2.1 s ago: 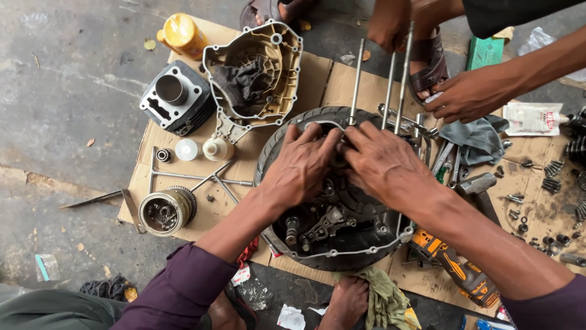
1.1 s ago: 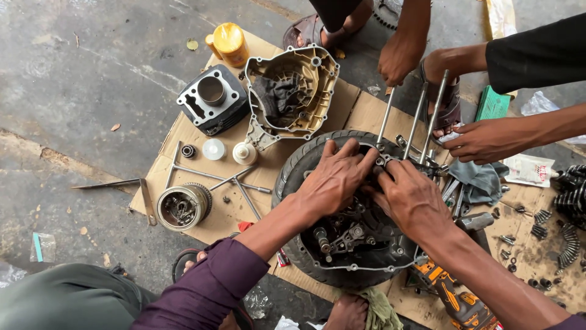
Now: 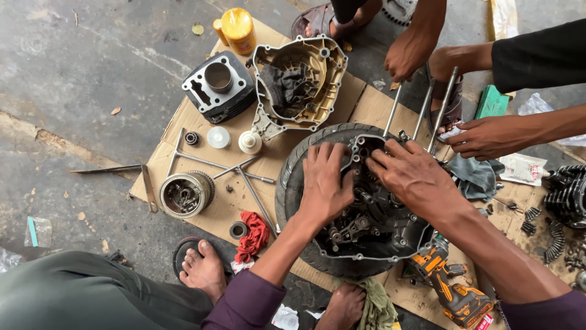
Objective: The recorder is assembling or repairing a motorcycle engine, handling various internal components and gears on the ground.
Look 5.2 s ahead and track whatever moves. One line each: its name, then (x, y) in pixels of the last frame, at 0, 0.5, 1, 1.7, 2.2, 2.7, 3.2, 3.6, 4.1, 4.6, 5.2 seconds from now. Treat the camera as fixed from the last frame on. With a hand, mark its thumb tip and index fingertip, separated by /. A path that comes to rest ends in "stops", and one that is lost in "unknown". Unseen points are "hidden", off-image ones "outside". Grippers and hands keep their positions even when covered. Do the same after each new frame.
left hand: (349, 173)/(346, 152) (340, 172)/(343, 148) (340, 170)/(342, 142) (339, 152)/(330, 123) (336, 146)/(328, 122) (335, 147)/(325, 122) (331, 146)/(317, 117) (341, 149)/(326, 118) (350, 154)/(343, 129) (350, 156)/(346, 134) (348, 159)/(346, 139)
right hand: (387, 175)/(371, 158) (381, 180)/(372, 157) (373, 182)/(370, 157) (366, 159)/(357, 140) (362, 159)/(352, 135) (355, 165)/(347, 138) (357, 159)/(350, 135) (369, 162)/(354, 141) (374, 169)/(359, 147) (374, 176)/(372, 154) (370, 182)/(374, 157)

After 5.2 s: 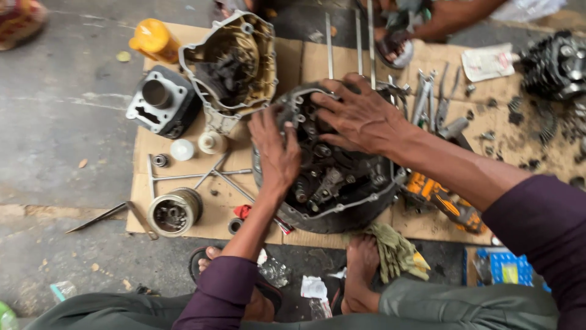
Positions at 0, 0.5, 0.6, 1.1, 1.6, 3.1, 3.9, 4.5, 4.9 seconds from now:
red cloth rag: (243, 212) (243, 212) (243, 212) (243, 212) (281, 214) (252, 226) (241, 242) (228, 291) (226, 268)
small dark metal part: (214, 192) (214, 192) (214, 192) (214, 192) (214, 192) hidden (176, 270) hidden hidden
left hand: (290, 125)/(280, 107) (292, 125)/(283, 114) (291, 123)/(282, 112) (249, 211)/(238, 197) (270, 206)/(267, 213) (230, 186)/(228, 178) (174, 289)/(186, 256) (224, 264)/(224, 236) (233, 277)/(232, 241)
right hand: (324, 139)/(319, 114) (449, 209)/(446, 177) (449, 248)/(446, 224) (403, 289)/(385, 273) (274, 219)/(269, 213) (262, 215)/(264, 212) (262, 222)/(238, 213) (214, 300)/(230, 286) (217, 301)/(245, 287)

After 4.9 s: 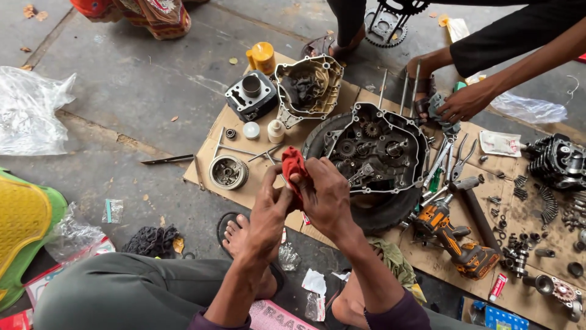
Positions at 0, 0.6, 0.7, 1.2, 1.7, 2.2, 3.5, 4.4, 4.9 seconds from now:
red cloth rag: (294, 171) (292, 185) (292, 184) (292, 178) (286, 181) (293, 177) (289, 180) (286, 184) (288, 185)
left hand: (292, 183)/(294, 167) (292, 187)/(280, 175) (287, 185)/(280, 171) (289, 184)/(289, 172) (283, 181)/(285, 170) (273, 172)/(280, 168) (269, 168)/(271, 158) (280, 174)/(278, 173) (288, 176)/(279, 155)
right hand: (293, 172)/(307, 177) (296, 176)/(293, 170) (294, 180)/(289, 171) (294, 176)/(297, 176) (291, 180)/(294, 175) (306, 163)/(298, 160) (300, 169)/(301, 172) (291, 180)/(286, 166) (300, 175)/(296, 165)

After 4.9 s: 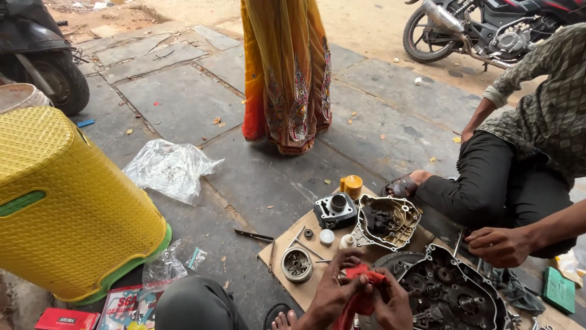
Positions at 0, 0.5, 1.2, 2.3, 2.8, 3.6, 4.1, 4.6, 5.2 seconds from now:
red cloth rag: (360, 289) (367, 296) (375, 296) (364, 289) (361, 289) (361, 289) (360, 297) (352, 295) (356, 292)
left hand: (368, 277)/(363, 258) (372, 281)/(372, 280) (372, 286)/(374, 274) (361, 269)/(366, 265) (357, 271)/(364, 265) (360, 276)/(363, 266) (356, 281)/(363, 271) (362, 280)/(364, 269) (356, 283)/(362, 268)
right hand: (369, 286)/(367, 276) (378, 288)/(375, 277) (381, 290)/(380, 275) (372, 279)/(369, 269) (370, 279)/(370, 269) (369, 278)/(368, 268) (372, 284)/(367, 269) (365, 281)/(365, 274) (370, 285)/(366, 271)

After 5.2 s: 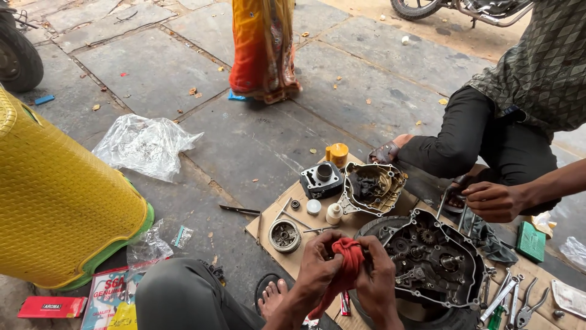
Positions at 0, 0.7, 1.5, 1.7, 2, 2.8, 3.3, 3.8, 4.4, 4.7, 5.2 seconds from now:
left hand: (344, 257)/(350, 242) (345, 253)/(347, 244) (337, 254)/(348, 246) (336, 256)/(346, 246) (341, 257)/(346, 248) (337, 255)/(343, 246) (323, 259)/(335, 247) (325, 258)/(334, 246) (326, 256)/(333, 242) (333, 251)/(336, 240) (326, 259)/(337, 250)
right hand: (359, 258)/(354, 245) (360, 258)/(355, 249) (361, 249)/(361, 244) (359, 251)/(360, 244) (355, 253)/(354, 244) (353, 253)/(353, 243) (346, 253)/(344, 245) (348, 253)/(344, 245) (348, 253)/(346, 243) (352, 250)/(349, 242) (347, 256)/(344, 247)

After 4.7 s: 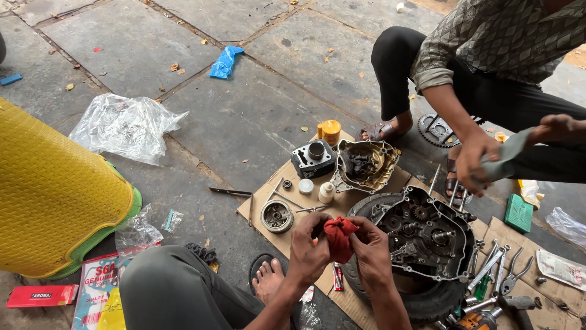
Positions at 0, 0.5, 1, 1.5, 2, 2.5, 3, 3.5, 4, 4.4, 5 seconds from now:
red cloth rag: (339, 237) (336, 244) (330, 244) (327, 239) (329, 246) (323, 247) (326, 254) (322, 249) (321, 238) (329, 253) (335, 243)
left hand: (328, 231)/(330, 220) (320, 239)/(331, 230) (321, 228)/(325, 220) (333, 227)/(333, 226) (333, 231)/(336, 224) (330, 231)/(331, 229) (330, 226)/(331, 235) (329, 227)/(332, 226) (330, 239)/(328, 236) (334, 238)/(333, 236) (331, 232)/(327, 228)
right hand: (347, 229)/(343, 220) (342, 235)/(339, 226) (340, 232)/(336, 223) (337, 232)/(336, 221) (340, 229)/(340, 228) (333, 234)/(329, 226) (334, 236)/(331, 232) (332, 234)/(334, 231) (332, 236)/(332, 230) (340, 233)/(335, 230) (344, 232)/(337, 231)

